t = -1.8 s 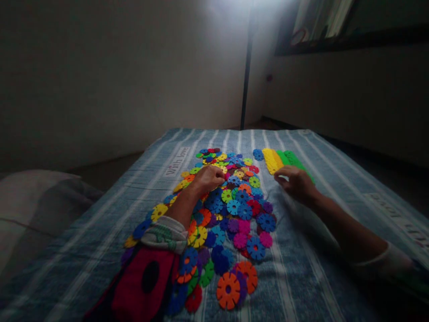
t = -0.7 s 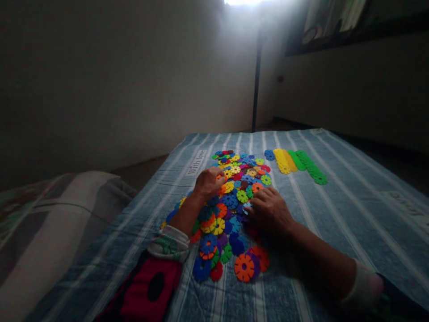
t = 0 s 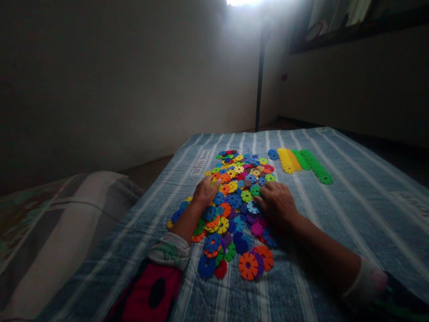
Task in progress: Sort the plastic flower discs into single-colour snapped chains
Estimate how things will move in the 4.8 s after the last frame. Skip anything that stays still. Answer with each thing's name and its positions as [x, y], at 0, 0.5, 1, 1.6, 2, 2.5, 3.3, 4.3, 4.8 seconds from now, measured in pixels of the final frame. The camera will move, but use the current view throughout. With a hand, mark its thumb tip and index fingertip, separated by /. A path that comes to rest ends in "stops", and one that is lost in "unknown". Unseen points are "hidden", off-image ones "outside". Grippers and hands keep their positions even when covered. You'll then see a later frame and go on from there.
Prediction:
pile of multicoloured flower discs: [230, 208] [230, 208] [232, 208] [234, 208] [235, 207] [236, 206] [241, 202] [238, 203] [238, 203]
left hand: [219, 180]/[216, 177] [200, 205]/[195, 197] [243, 190]/[233, 179] [209, 237]/[197, 215] [249, 197]/[232, 182] [237, 269]/[234, 221] [243, 179]/[240, 169] [223, 168]/[226, 166] [226, 172]/[230, 169]
right hand: [255, 196]/[261, 195] [256, 196]/[260, 195] [257, 197]/[260, 196] [257, 197]/[260, 197] [258, 195]/[261, 197] [263, 195]/[261, 198] [261, 193]/[260, 196] [254, 198]/[255, 202] [251, 193]/[252, 192]

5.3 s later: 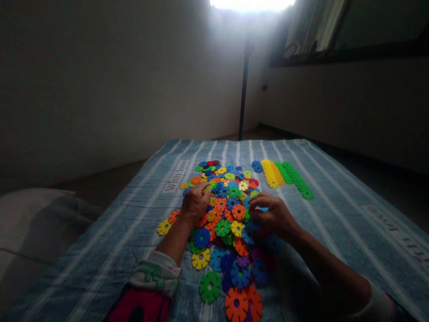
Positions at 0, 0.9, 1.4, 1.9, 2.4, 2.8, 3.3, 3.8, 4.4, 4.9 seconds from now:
green flower disc: [253, 213] [292, 179] stops
green flower disc: [223, 227] [223, 227] [223, 227] [223, 227] [223, 227] [223, 227] [223, 227] [220, 238] [239, 225] [303, 190]
left hand: [209, 189]/[212, 185] [203, 188]/[205, 185] [202, 188]/[204, 185] [202, 188]/[204, 187] [203, 189]/[205, 188] [203, 190]/[205, 193] [206, 190]/[209, 192] stops
right hand: [253, 208]/[252, 213] [291, 178]/[288, 179] [271, 191]/[269, 195] [250, 216]/[253, 223] [253, 212]/[254, 218] [252, 212]/[252, 217] [241, 222]/[241, 229] [222, 240]/[224, 239] [236, 215]/[235, 223] [300, 186]/[298, 190]

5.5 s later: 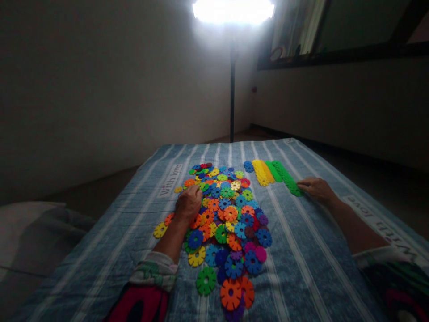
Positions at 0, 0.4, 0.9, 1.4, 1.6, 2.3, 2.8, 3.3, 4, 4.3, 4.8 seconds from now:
yellow flower disc: [231, 226] [231, 226] [231, 226] [230, 228] [229, 228] [228, 230] [227, 229] [257, 189] [265, 182] stops
right hand: [298, 186]/[294, 186] [301, 188]/[297, 187] [256, 205]/[255, 208] [225, 238]/[227, 230] [231, 234]/[233, 232] [230, 233]/[231, 239] [230, 229]/[229, 232] [264, 188]/[264, 197] [269, 181]/[265, 181] [270, 181]/[267, 182] [264, 187]/[266, 182]

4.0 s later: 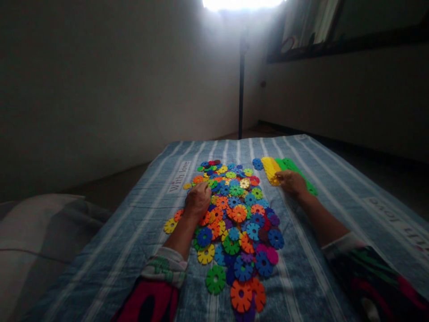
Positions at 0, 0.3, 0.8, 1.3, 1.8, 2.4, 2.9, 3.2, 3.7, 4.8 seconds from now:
yellow flower disc: hidden hidden hidden hidden hidden [243, 208] [248, 207] [271, 179] [275, 182] [275, 182]
right hand: [280, 178]/[275, 178] [280, 178]/[276, 180] [274, 185]/[276, 180] [270, 183]/[273, 180] [240, 219]/[243, 211] [240, 220]/[246, 215] [249, 208]/[248, 211] [274, 182]/[267, 181] [280, 183]/[274, 177] [268, 182]/[272, 179]

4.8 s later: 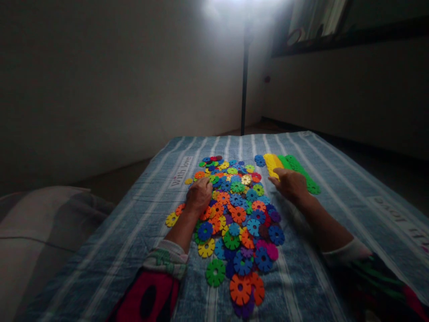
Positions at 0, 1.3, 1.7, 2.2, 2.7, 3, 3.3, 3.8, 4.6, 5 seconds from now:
yellow flower disc: [246, 179] [249, 180] [276, 173] [279, 180] hidden hidden hidden [279, 181] [279, 181] hidden
green flower disc: hidden hidden hidden hidden hidden hidden [248, 180] [291, 172] stops
right hand: [270, 179]/[274, 176] [252, 177]/[252, 178] [279, 169]/[278, 171] [282, 174]/[279, 175] [251, 181]/[251, 181] [247, 184]/[249, 186] [249, 179]/[249, 186] [288, 170]/[286, 172] [291, 168]/[288, 167] [272, 170]/[270, 174]

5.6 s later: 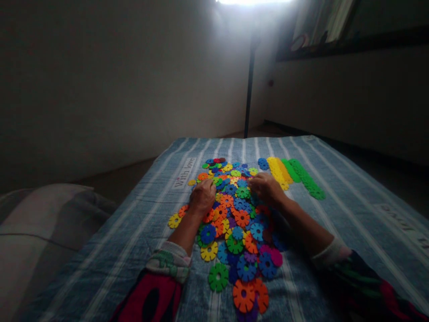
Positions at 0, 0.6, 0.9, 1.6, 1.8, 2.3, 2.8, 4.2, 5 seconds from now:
yellow flower disc: hidden [237, 186] [236, 188] [283, 180] [283, 184] stops
right hand: [250, 185]/[249, 187] [238, 183]/[238, 186] [236, 186]/[236, 187] [284, 176]/[284, 177] [286, 180]/[284, 181] [280, 184]/[286, 178] [276, 187]/[283, 175] [251, 203]/[250, 203] [227, 244]/[231, 244]

